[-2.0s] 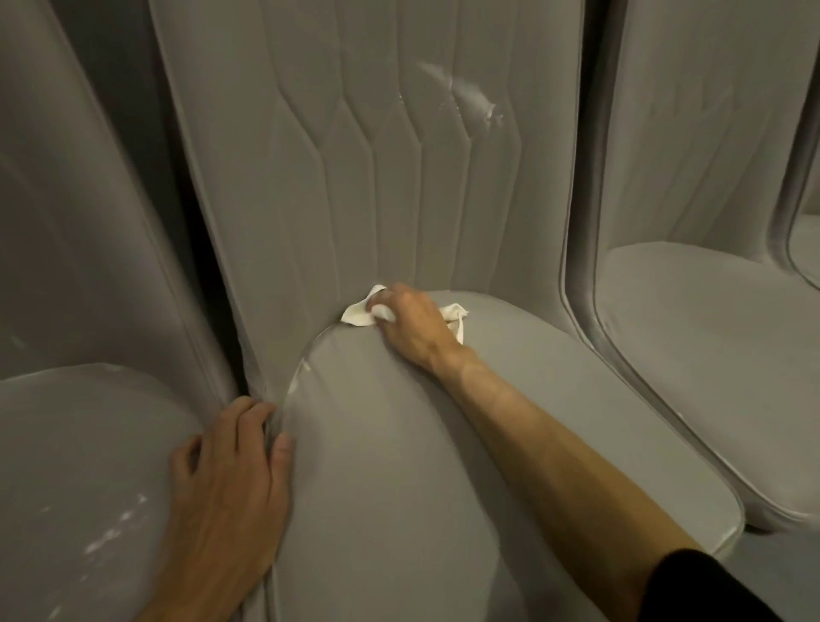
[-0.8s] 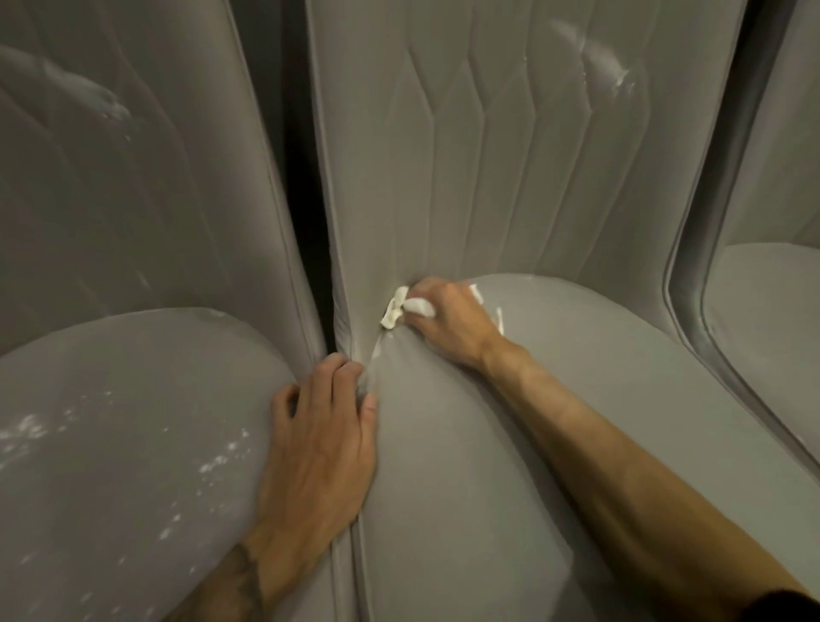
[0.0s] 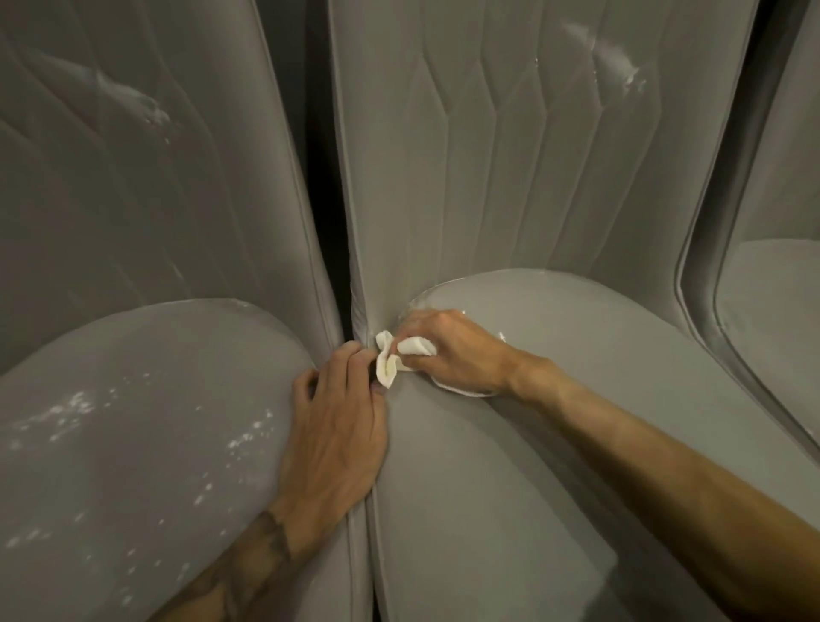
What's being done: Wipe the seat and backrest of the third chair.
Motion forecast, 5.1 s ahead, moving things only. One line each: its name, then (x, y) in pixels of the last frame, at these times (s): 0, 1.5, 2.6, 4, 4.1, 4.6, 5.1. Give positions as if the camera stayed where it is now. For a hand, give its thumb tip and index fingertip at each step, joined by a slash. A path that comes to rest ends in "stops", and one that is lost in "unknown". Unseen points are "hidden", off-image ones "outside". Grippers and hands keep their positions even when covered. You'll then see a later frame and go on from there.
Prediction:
white cleaning wipe: (415, 351) (589, 283) (363, 497) (574, 278) (611, 285) (657, 130) outside
left hand: (370, 384)/(372, 363) (380, 360)/(373, 331) (343, 377)/(358, 324) (405, 141)/(340, 71) (403, 141)/(337, 71) (406, 143)/(344, 68) (410, 97)/(331, 17)
right hand: (401, 356)/(393, 358) (577, 275)/(578, 276) (351, 506)/(342, 499) (561, 267)/(549, 266) (596, 282)/(583, 281) (654, 114)/(650, 102) outside

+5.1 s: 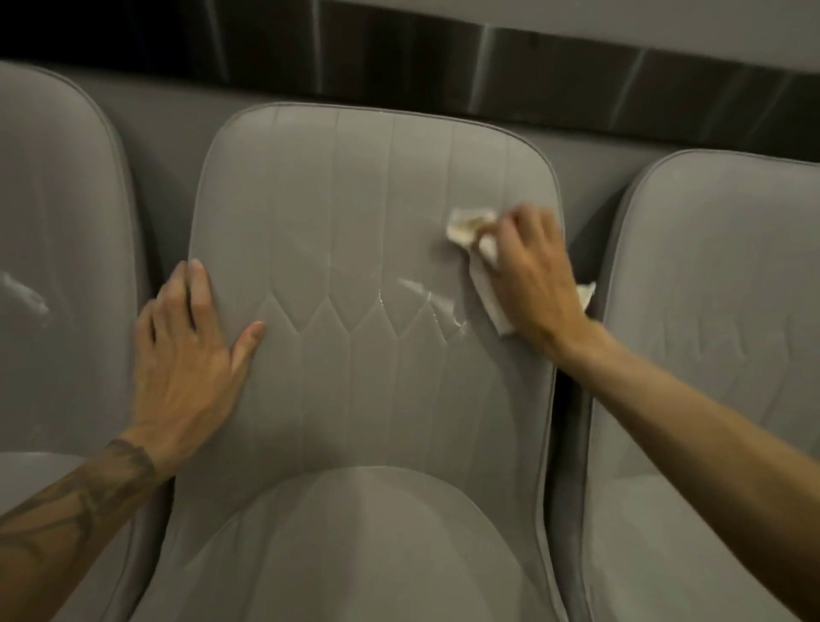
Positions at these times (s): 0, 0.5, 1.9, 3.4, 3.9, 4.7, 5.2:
white cleaning wipe: (495, 263) (466, 208) (461, 202) (437, 250) (427, 221) (436, 215) (429, 227)
left hand: (253, 320)/(185, 263) (238, 316)/(190, 260) stops
right hand: (479, 244)/(495, 237) (445, 183)/(465, 173) (449, 179)/(466, 172) (429, 232)/(446, 225) (410, 197)/(436, 195) (417, 222)/(450, 163) (416, 220)/(431, 185)

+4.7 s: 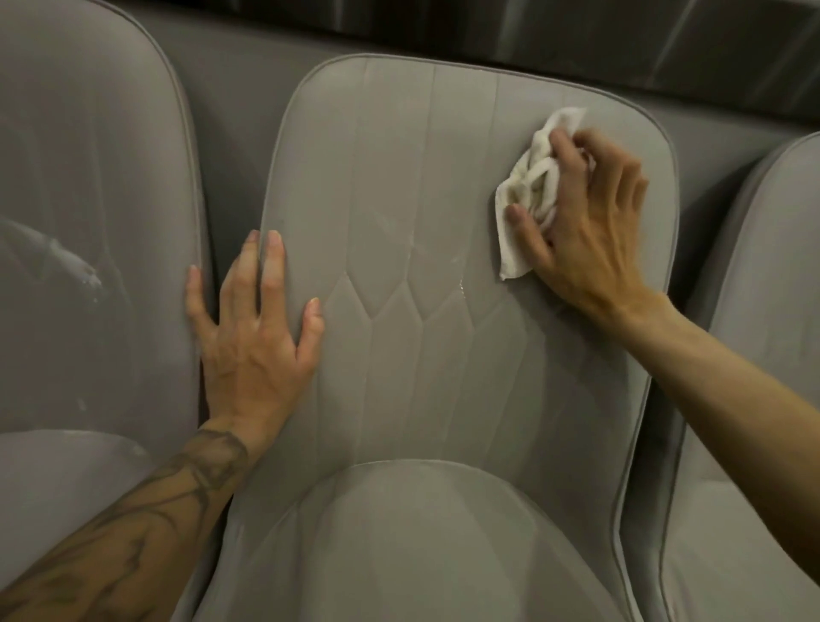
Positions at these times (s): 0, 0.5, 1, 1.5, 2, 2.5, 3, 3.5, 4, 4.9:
white cleaning wipe: (537, 195) (528, 208) (503, 139) (463, 206) (459, 234) (439, 286) (440, 258) (411, 258) (408, 264) (409, 372)
right hand: (515, 202)/(560, 134) (516, 200)/(535, 159) (500, 100)/(524, 90) (458, 176)/(477, 169) (458, 204)/(477, 196) (430, 265)/(444, 249) (436, 236)/(449, 222) (404, 231)/(413, 215) (395, 244)/(402, 224) (401, 361)/(402, 345)

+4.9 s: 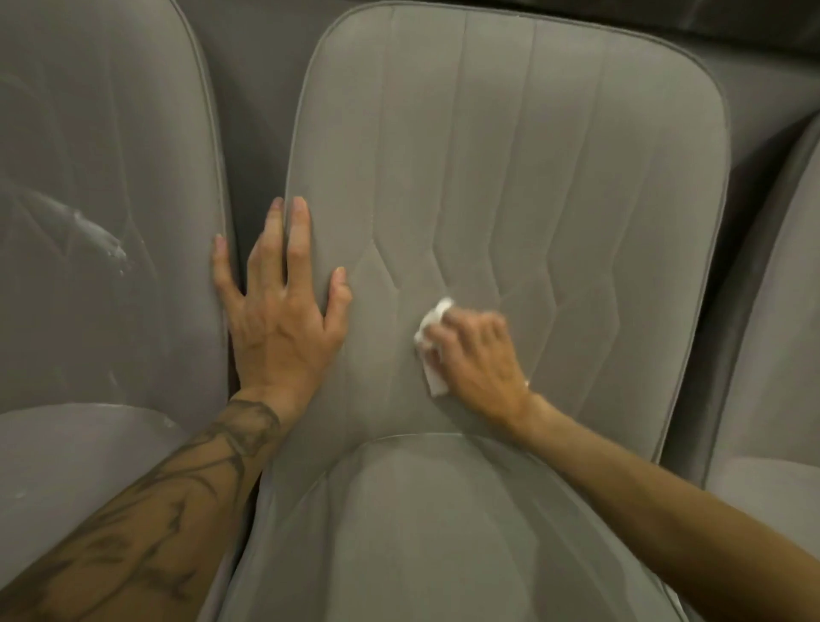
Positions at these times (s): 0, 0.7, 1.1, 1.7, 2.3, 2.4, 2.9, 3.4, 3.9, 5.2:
white cleaning wipe: (436, 346) (419, 288) (388, 266) (403, 162) (400, 236) (383, 254) (369, 113) (328, 126) (310, 194) (444, 494)
left hand: (330, 269)/(288, 206) (329, 270)/(286, 205) (325, 272)/(286, 205) (317, 272)/(288, 205) (316, 270)/(289, 205) (315, 271)/(289, 206) (287, 273)/(273, 207) (251, 276)/(221, 211) (249, 279)/(222, 213) (245, 278)/(224, 218)
right hand: (427, 335)/(428, 318) (409, 277)/(412, 258) (375, 246)/(381, 224) (391, 131)/(404, 110) (397, 208)/(412, 193) (382, 233)/(396, 218) (376, 39)/(394, 33) (313, 63)/(334, 59) (300, 156)/(319, 147) (446, 488)/(449, 508)

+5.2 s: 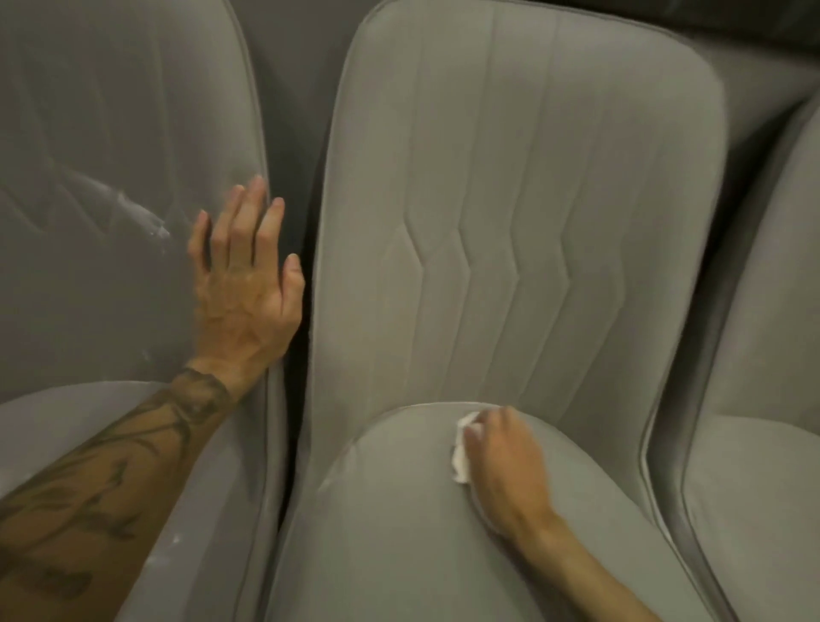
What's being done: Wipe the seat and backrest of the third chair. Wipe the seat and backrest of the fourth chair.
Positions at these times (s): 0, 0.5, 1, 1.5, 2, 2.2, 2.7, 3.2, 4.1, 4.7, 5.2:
white cleaning wipe: (466, 451) (401, 435) (371, 449) (352, 507) (185, 570) (173, 533) (206, 523) (186, 449) (37, 473) (61, 453) outside
left hand: (285, 255)/(266, 197) (288, 415)/(265, 364) (251, 554)/(251, 539) (246, 550)/(258, 513) (25, 603)/(78, 541) outside outside outside outside outside outside
right hand: (469, 446)/(471, 464) (413, 407)/(415, 409) (392, 416)/(391, 413) (366, 457)/(365, 461) (203, 508)/(220, 497) (145, 549)/(195, 516) (194, 516)/(232, 507) (184, 429)/(211, 429) (25, 457)/(52, 452) (52, 430)/(82, 429) outside

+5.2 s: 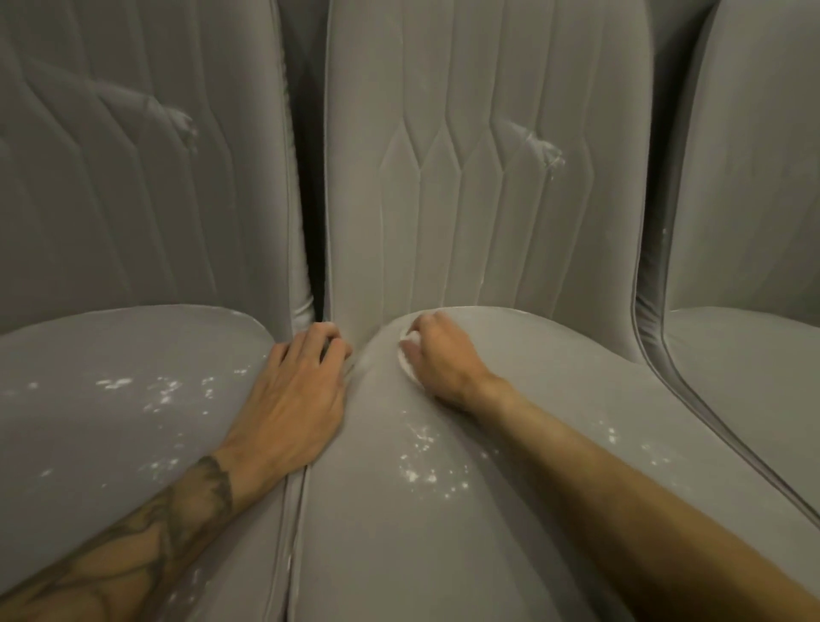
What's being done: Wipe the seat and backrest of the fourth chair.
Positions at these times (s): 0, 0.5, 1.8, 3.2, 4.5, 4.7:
white cleaning wipe: (409, 354) (360, 388) (379, 406) (547, 400) (607, 379) (586, 411)
left hand: (333, 373)/(342, 366) (325, 371)/(341, 358) (312, 386)/(336, 354) (341, 386)/(334, 367) (346, 385)/(335, 366) (348, 387)/(336, 367)
right hand: (410, 336)/(416, 345) (349, 380)/(353, 379) (376, 397)/(381, 400) (539, 396)/(539, 394) (599, 371)/(593, 374) (574, 403)/(572, 399)

